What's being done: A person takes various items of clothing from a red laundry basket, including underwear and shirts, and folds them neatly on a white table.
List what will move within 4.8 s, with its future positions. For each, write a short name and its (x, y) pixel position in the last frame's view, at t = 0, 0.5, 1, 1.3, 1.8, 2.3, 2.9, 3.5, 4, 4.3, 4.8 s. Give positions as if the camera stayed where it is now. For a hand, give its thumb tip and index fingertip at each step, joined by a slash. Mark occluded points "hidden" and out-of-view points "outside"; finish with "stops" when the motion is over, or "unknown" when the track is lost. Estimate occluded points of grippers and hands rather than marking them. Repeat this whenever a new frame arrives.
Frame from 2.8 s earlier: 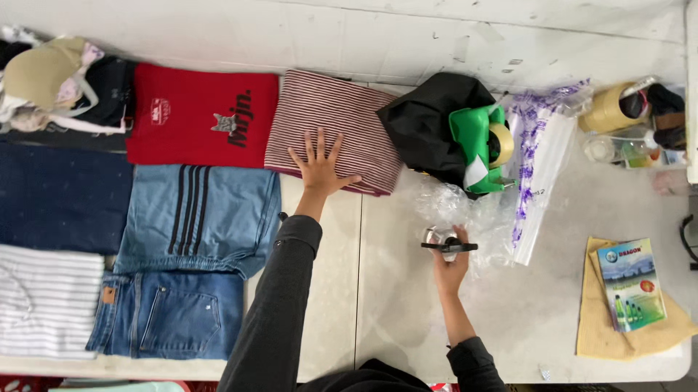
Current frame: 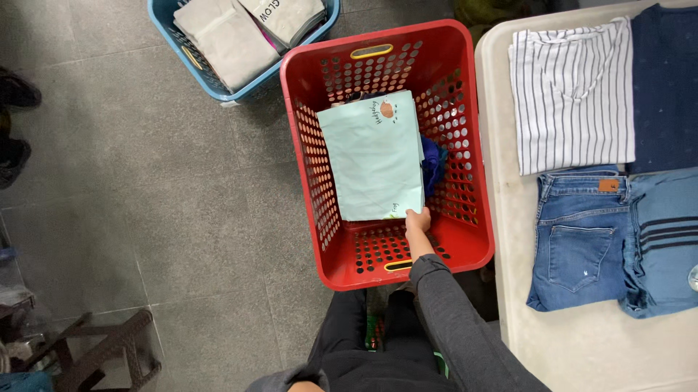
mint garment with hedgehog print: (373, 158) (377, 157) (377, 157) (378, 154) (371, 165) (387, 183) (505, 271) outside outside outside (614, 378)
right hand: (405, 213)/(418, 211) (407, 166)/(426, 151) (407, 167)/(424, 149) (411, 112)/(397, 92) (384, 136)/(378, 136) (423, 190)/(414, 180) (545, 320)/(541, 313) outside outside outside outside

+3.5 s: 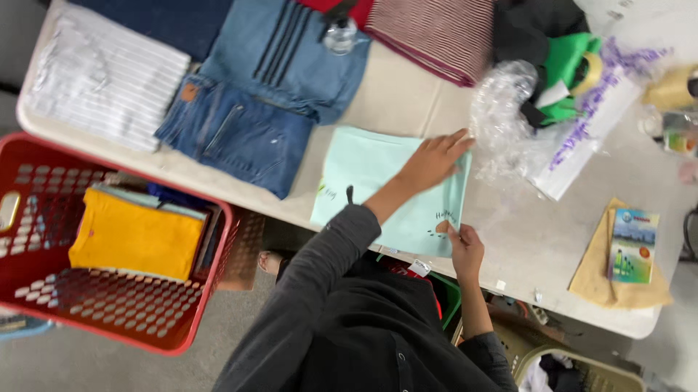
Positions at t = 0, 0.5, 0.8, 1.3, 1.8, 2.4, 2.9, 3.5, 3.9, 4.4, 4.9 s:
mint garment with hedgehog print: (390, 187) (394, 172) (385, 166) (383, 165) (404, 170) (409, 117) (417, 113) (405, 113) stops
yellow folded shirt: (138, 235) (138, 235) (138, 235) (138, 235) (138, 235) (138, 235) (138, 235) (138, 235) (138, 235) (153, 234) (130, 243)
left hand: (461, 171)/(476, 142) (389, 195)/(381, 167) (395, 179)/(391, 143) (391, 173)/(387, 130) (406, 170)/(384, 130) (417, 115)/(405, 74) (387, 139)/(378, 104) (237, 277)/(208, 265) (188, 320)/(180, 314) (153, 318)/(155, 309) (143, 297)/(176, 290)
right hand: (452, 233)/(454, 231) (460, 223)/(484, 204) (412, 199)/(443, 179) (402, 190)/(408, 191) (451, 206)/(458, 197) (431, 126)/(472, 104) (440, 158)/(458, 124) (382, 177)/(378, 168) (179, 261)/(174, 252) (191, 234)/(211, 222) (168, 238)/(175, 233)

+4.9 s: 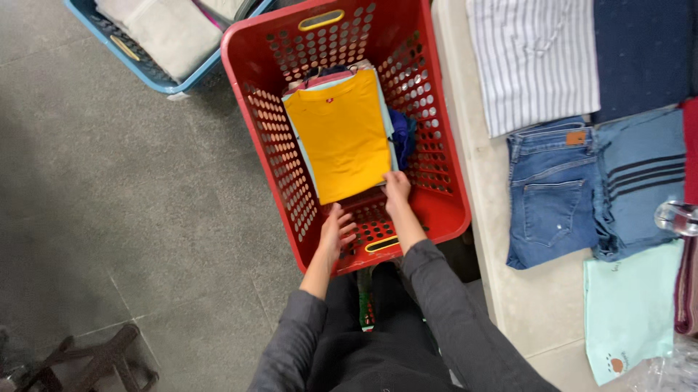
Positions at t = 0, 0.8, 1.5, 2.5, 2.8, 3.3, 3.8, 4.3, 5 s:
yellow folded shirt: (341, 136) (566, 286) (561, 315) (555, 296) stops
light blue Hot Wheels shirt: hidden (350, 134) (350, 134) (346, 137) (348, 135) (348, 132) (349, 131) (349, 132) (553, 316)
left hand: (337, 208)/(342, 217) (514, 361)/(506, 314) (504, 321)/(488, 320) (289, 322)/(291, 321) (286, 320)/(289, 321) (315, 287)/(316, 286) (311, 289)/(312, 288) (353, 303)/(361, 303) (519, 286)/(519, 288)
right hand: (382, 175)/(386, 174) (662, 331)/(647, 309) (529, 345)/(566, 334) (380, 188)/(395, 173) (381, 182)/(397, 174) (385, 181)/(396, 179) (384, 177)/(399, 174) (367, 160)/(374, 160) (588, 353)/(578, 342)

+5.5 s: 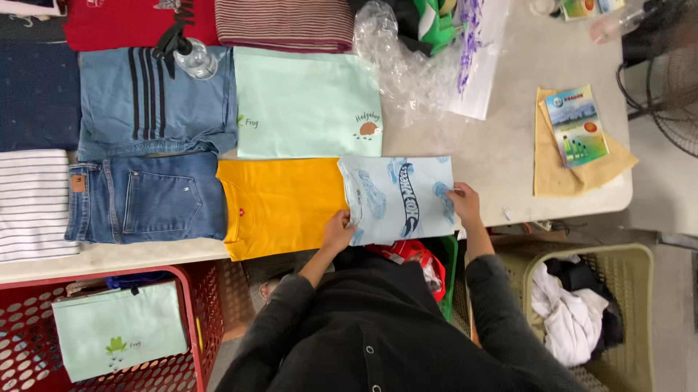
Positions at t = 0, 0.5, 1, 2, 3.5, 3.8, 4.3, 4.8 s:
light blue Hot Wheels shirt: (398, 198) (396, 198) (422, 186) stops
mint garment with frog print: (120, 330) (120, 330) (120, 330) (96, 351) (438, 120) (440, 135) (442, 136) (434, 88)
left hand: (361, 230)/(355, 219) (312, 245)/(310, 235) outside outside/(165, 378) (458, 189)/(456, 188) (430, 169)/(434, 162) (425, 120)/(406, 108) (412, 92)/(400, 53)
right hand: (444, 194)/(448, 185) (382, 180)/(386, 162) (164, 328)/(145, 330) (124, 332)/(121, 322) (517, 73)/(516, 67) (478, 114)/(491, 93) (485, 114)/(489, 108) (462, 91)/(482, 71)

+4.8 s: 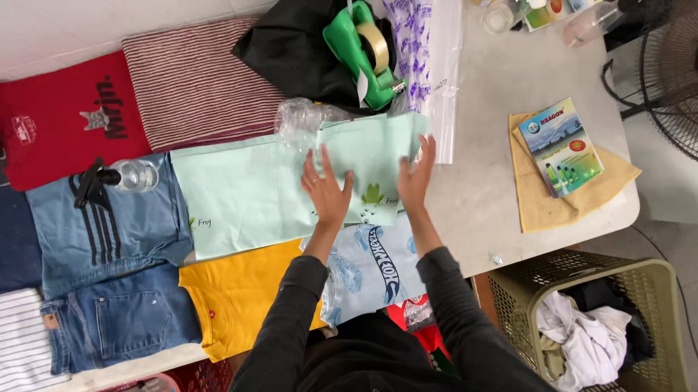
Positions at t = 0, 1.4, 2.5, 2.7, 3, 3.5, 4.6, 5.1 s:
mint garment with frog print: (373, 169) (387, 164) (389, 157) stops
crumpled clear plastic wrap: (305, 120) (307, 129) (344, 222) (324, 269) (339, 306) (386, 320) (567, 211) (567, 118)
left hand: (350, 178)/(323, 150) (328, 145)/(300, 136) (261, 243)/(252, 218) (311, 252)/(334, 255) (343, 299)/(318, 277) (388, 303)/(392, 297) (445, 347)/(477, 329) (332, 279)/(333, 257)
right hand: (406, 163)/(422, 140) (365, 181)/(376, 150) (383, 232)/(366, 236) (309, 310)/(317, 304) (353, 325)/(343, 316) (394, 321)/(406, 323) (561, 210)/(573, 210) (594, 146)/(603, 124)

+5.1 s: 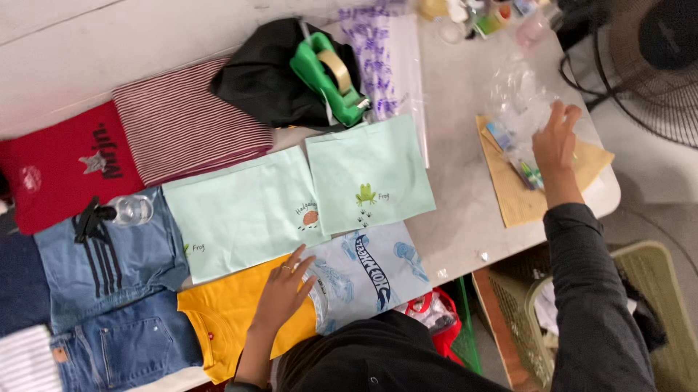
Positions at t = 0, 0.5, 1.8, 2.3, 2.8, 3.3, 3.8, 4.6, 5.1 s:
clear spray bottle with black trigger: (124, 211) (124, 211) (124, 211) (124, 211) (124, 211) (124, 211) (117, 211) (74, 250) (82, 332)
crumpled clear plastic wrap: (519, 109) (492, 107) hidden hidden hidden hidden hidden hidden hidden
left hand: (316, 284)/(316, 262) (311, 295)/(309, 274) outside (129, 388)/outside (129, 366)/(120, 382) (107, 352)/(63, 360) (108, 353)/(65, 362) (105, 355)/(61, 364) outside
right hand: (550, 132)/(552, 111) (510, 129)/(513, 116) unknown

